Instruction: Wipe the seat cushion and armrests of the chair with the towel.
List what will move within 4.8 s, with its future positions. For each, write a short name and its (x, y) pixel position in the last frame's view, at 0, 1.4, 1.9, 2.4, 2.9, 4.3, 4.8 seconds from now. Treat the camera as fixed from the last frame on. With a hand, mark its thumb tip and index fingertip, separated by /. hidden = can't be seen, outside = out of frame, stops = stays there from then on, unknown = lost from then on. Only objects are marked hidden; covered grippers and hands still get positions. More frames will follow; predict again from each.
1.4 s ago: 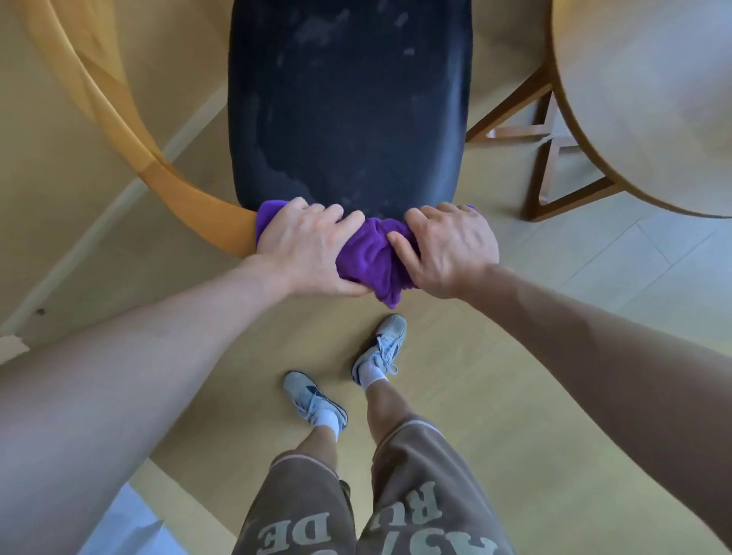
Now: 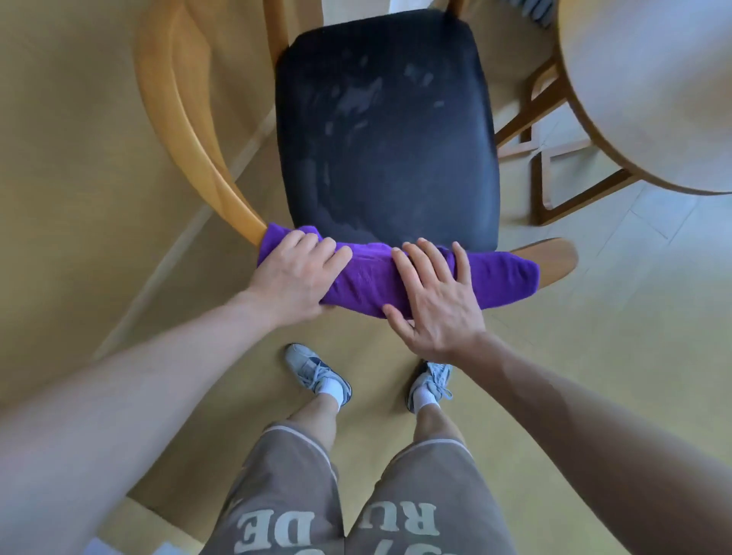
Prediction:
purple towel: (383, 275) (351, 266) (333, 275) (253, 209) (221, 159) (188, 129) (190, 106)
left hand: (324, 290)/(326, 256) (331, 288)/(312, 248) (301, 283)/(283, 241) (199, 213)/(210, 139) (184, 112)/(168, 106) (180, 145)/(208, 130) (154, 24)/(190, 28)
right hand: (387, 307)/(404, 253) (368, 283)/(383, 257) (337, 261)/(374, 272) (269, 246)/(277, 240) (236, 205)/(223, 179) (194, 156)/(185, 113) (166, 47)/(161, 7)

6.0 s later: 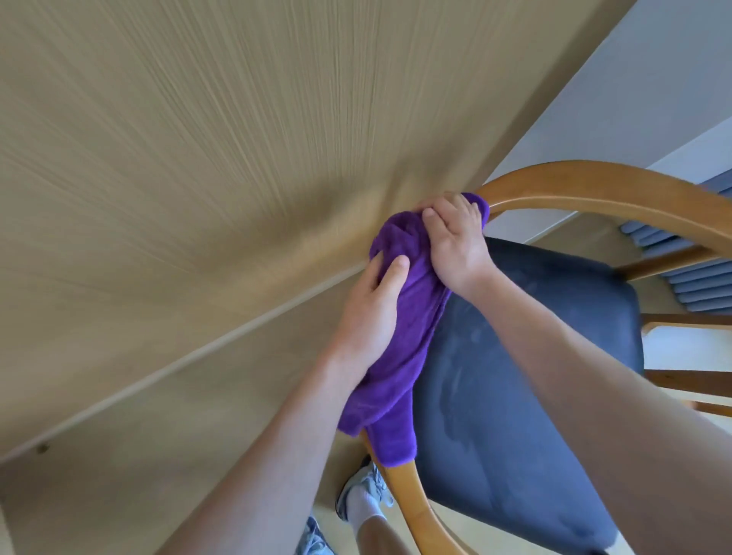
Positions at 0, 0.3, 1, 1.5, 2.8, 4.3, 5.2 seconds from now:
purple towel: (409, 315) (403, 357) (417, 297) (497, 239) (627, 220) (648, 243) (559, 216)
left hand: (406, 254)/(413, 239) (398, 354)/(377, 314) (441, 237)/(439, 212) (495, 210)/(478, 189) (688, 172)/(627, 182) outside/(685, 196) (593, 143)/(543, 167)
right hand: (432, 213)/(420, 229) (388, 281)/(386, 244) (448, 196)/(429, 208) (520, 167)/(525, 172) (728, 177)/(706, 213) outside/(728, 220) (613, 149)/(599, 170)

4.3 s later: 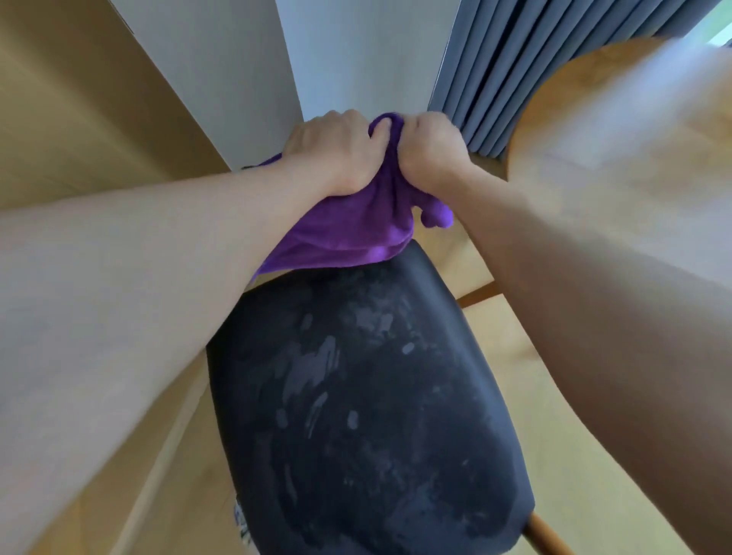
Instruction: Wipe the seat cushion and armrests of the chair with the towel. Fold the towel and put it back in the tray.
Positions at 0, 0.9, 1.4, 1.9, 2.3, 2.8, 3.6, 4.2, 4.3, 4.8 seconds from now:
purple towel: (357, 217) (250, 256) (152, 370) (144, 370) (43, 549) hidden hidden hidden hidden hidden
left hand: (381, 115)/(355, 147) (199, 172)/(198, 216) (123, 342)/(87, 310) (130, 344)/(114, 316) outside outside unknown
right hand: (415, 131)/(403, 148) (224, 164)/(255, 179) (128, 295)/(133, 257) (140, 276)/(135, 250) (74, 416)/(55, 422) unknown

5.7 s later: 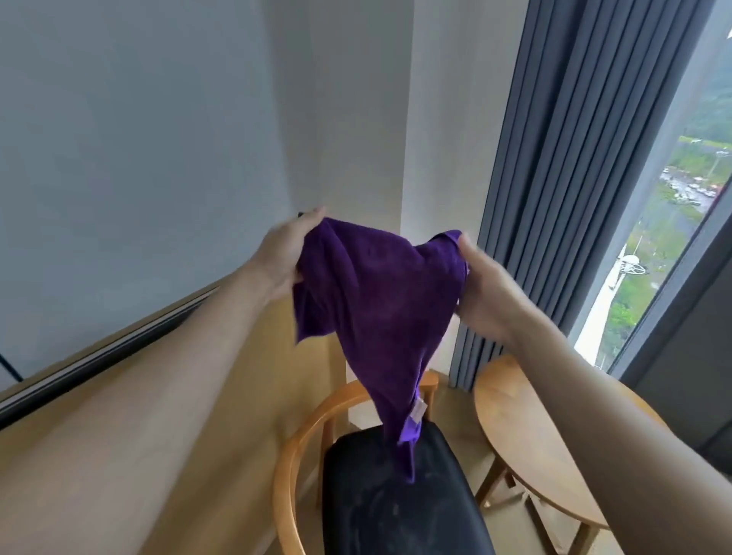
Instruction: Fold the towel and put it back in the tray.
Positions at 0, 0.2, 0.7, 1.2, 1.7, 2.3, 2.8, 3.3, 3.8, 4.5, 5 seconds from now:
purple towel: (387, 309) (390, 384) (395, 381) (409, 302) (473, 315) (464, 280) (415, 300) (451, 429) outside hidden hidden
left hand: (329, 220)/(336, 236) (346, 373)/(350, 386) (347, 287)/(333, 282) (338, 266)/(343, 248) (366, 217)/(365, 228) (470, 231)/(478, 209) (393, 200)/(420, 198) (461, 346)/(463, 362) (644, 507)/(634, 433) unknown
right hand: (445, 245)/(422, 260) (410, 361)/(407, 365) (469, 271)/(489, 292) (503, 270)/(504, 248) (558, 217)/(555, 215) (505, 232)/(478, 189) (492, 200)/(488, 201) (494, 379)/(498, 383) outside unknown

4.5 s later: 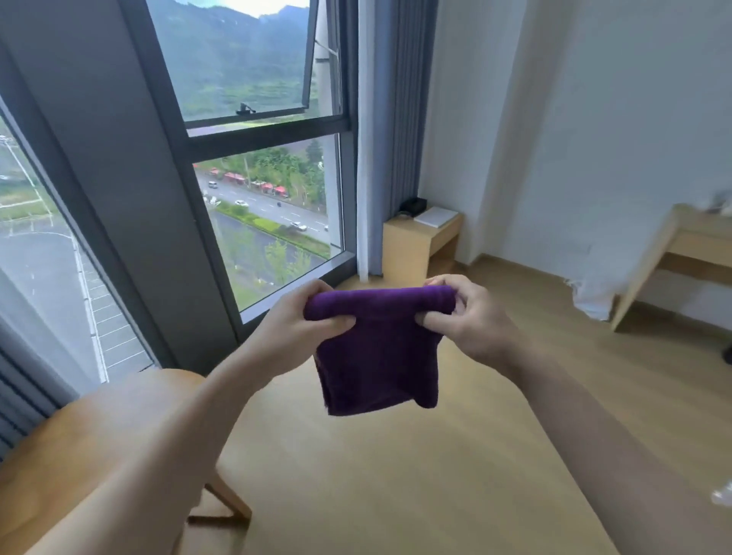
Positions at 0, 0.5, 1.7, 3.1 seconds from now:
purple towel: (379, 346) (425, 275) (499, 200) (473, 183)
left hand: (352, 320)/(344, 311) (409, 241)/(412, 250) (497, 191)/(493, 193) (467, 183)/(462, 183)
right hand: (417, 317)/(418, 301) (440, 268)/(433, 272) (509, 197)/(507, 194) (478, 180)/(472, 178)

